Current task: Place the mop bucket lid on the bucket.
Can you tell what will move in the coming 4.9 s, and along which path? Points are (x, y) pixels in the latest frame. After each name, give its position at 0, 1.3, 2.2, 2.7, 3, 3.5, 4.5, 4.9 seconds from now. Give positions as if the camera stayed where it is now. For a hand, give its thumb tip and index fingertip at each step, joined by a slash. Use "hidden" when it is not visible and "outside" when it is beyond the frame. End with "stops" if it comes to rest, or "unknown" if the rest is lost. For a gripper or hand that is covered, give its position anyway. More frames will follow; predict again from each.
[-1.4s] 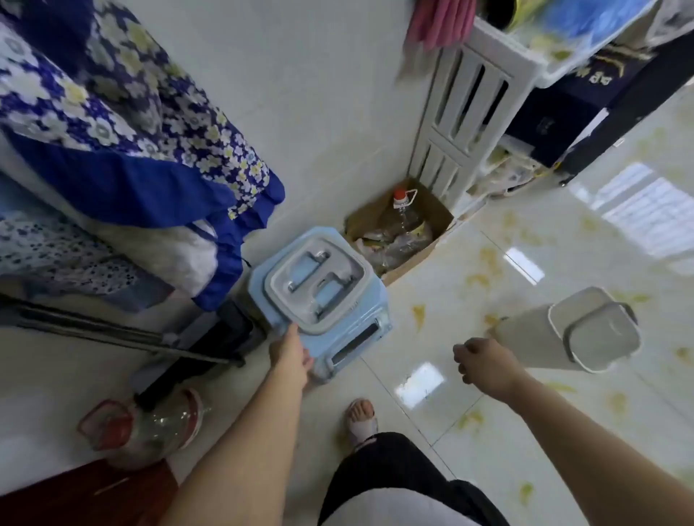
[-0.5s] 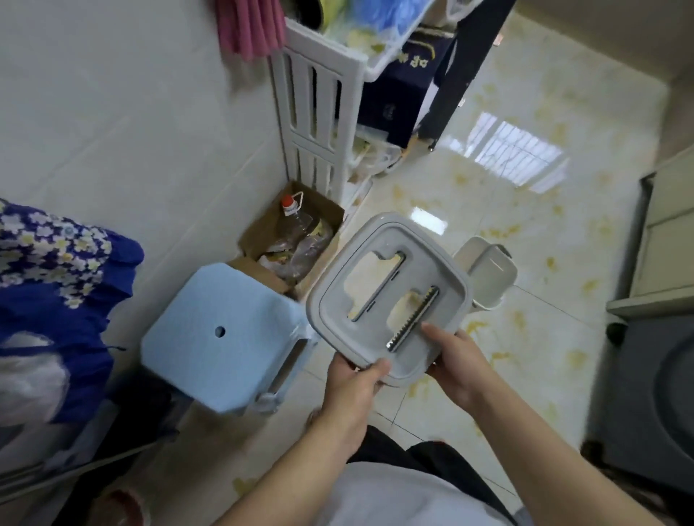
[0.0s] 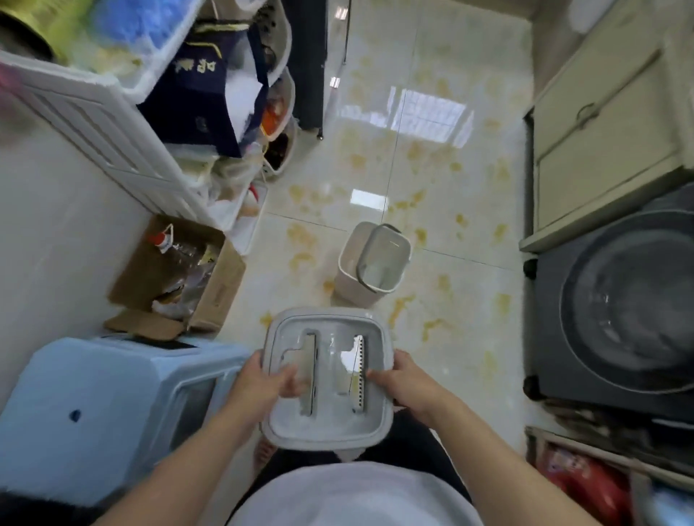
gray slotted bucket lid: (327, 379) (289, 258) (377, 254) stops
beige mop bucket with gray handle: (371, 264) (371, 267) (365, 278) stops
left hand: (293, 364)/(286, 362) (273, 251)/(271, 245) (356, 238)/(352, 234) (350, 239)/(345, 235) (353, 242)/(348, 239) (350, 247)/(343, 232) (367, 255)/(357, 230) (381, 287)/(372, 291)
right hand: (364, 373)/(366, 363) (388, 268)/(391, 271) (397, 262)/(404, 268) (399, 262)/(405, 270) (400, 264)/(405, 271) (401, 267)/(410, 272) (405, 268)/(413, 264) (474, 380)/(464, 385)

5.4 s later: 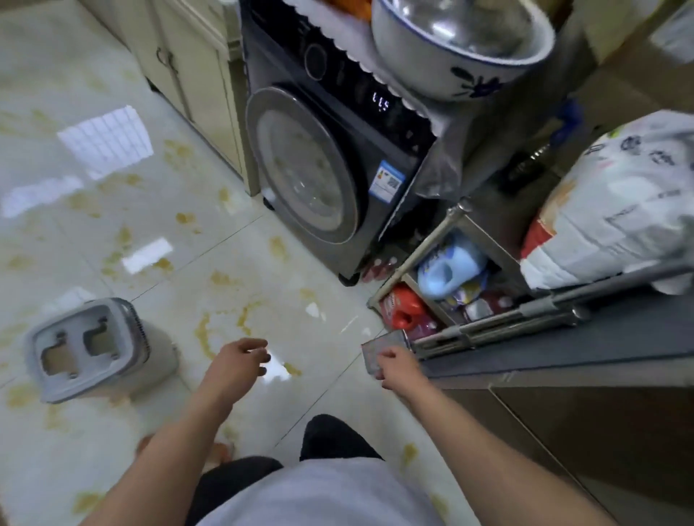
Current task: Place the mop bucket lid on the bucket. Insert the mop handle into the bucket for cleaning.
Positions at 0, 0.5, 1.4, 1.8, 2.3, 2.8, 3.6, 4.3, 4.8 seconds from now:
flat mop with steel and gray handle: (553, 303) (615, 281) (12, 231) outside outside outside hidden outside outside
left hand: (260, 353)/(267, 348) (369, 344)/(378, 342) (197, 348)/(182, 315) outside outside outside unknown
right hand: (383, 362)/(374, 361) (541, 292)/(544, 295) outside unknown

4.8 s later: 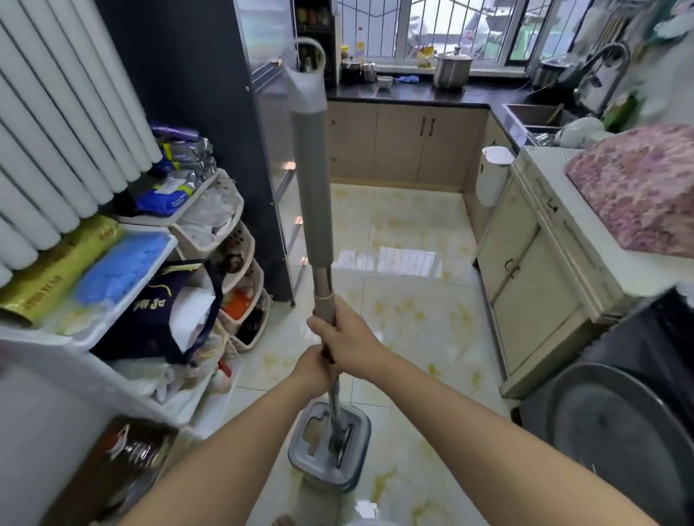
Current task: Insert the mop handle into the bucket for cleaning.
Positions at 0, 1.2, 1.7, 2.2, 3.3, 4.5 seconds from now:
flat mop with steel and gray handle: (327, 336) (341, 218) (344, 318) (332, 344) (344, 338) (332, 333)
left hand: (335, 357)/(336, 354) (358, 229)/(361, 240) (334, 333)/(348, 343) (336, 366)/(340, 353) (342, 352)/(344, 352) (341, 369)/(337, 368)
right hand: (309, 317)/(314, 312) (311, 88)/(316, 102) (323, 286)/(332, 290) (310, 341)/(320, 342) (332, 327)/(335, 323) (312, 325)/(318, 320)

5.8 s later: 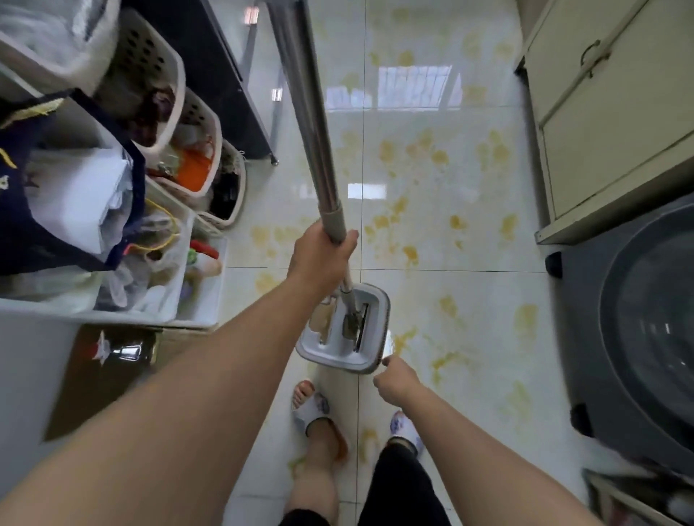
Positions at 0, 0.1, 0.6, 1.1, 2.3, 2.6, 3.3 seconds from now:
flat mop with steel and gray handle: (334, 222) (345, 242) (315, 229) outside (353, 254) (384, 276) hidden
left hand: (352, 232)/(345, 247) (361, 260)/(350, 277) (348, 269)/(348, 284) (389, 227)/(338, 265) unknown
right hand: (380, 377)/(380, 368) (388, 373)/(388, 362) (392, 296)/(375, 258) unknown

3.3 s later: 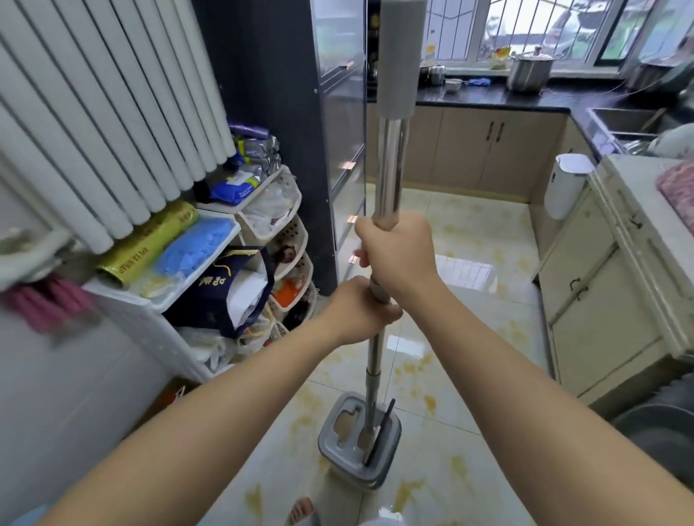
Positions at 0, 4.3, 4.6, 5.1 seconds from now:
flat mop with steel and gray handle: (382, 266) (326, 274) (266, 176) (224, 244)
left hand: (396, 307)/(388, 309) (340, 318)/(327, 326) (297, 145)/(295, 158) (233, 230)/(230, 256)
right hand: (366, 226)/(372, 252) (296, 278)/(302, 289) (222, 29)/(232, 48) (254, 370)/(279, 346)

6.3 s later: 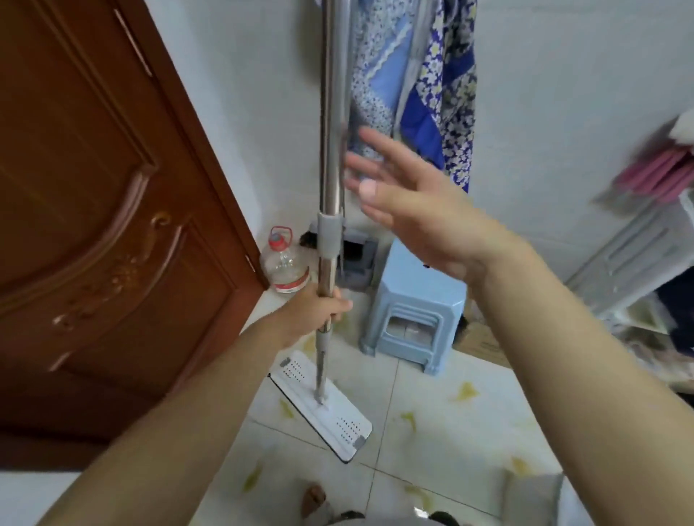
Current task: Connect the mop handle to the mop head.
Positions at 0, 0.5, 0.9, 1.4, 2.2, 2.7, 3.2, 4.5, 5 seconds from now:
flat mop with steel and gray handle: (329, 255) (273, 342) (241, 362) (419, 438) (292, 359) (297, 357) (426, 432) (282, 296) (308, 293)
left hand: (350, 303)/(336, 310) (296, 354)/(291, 341) (258, 364)/(266, 349) (416, 402)/(433, 401) (302, 350)/(301, 357) (294, 347)/(300, 346) (419, 412)/(432, 422) (307, 306)/(306, 308) (329, 307)/(322, 302)
right hand: (350, 193)/(353, 139) (250, 324)/(257, 313) (218, 304)/(230, 312) (467, 428)/(476, 429) (313, 386)/(305, 377) unknown

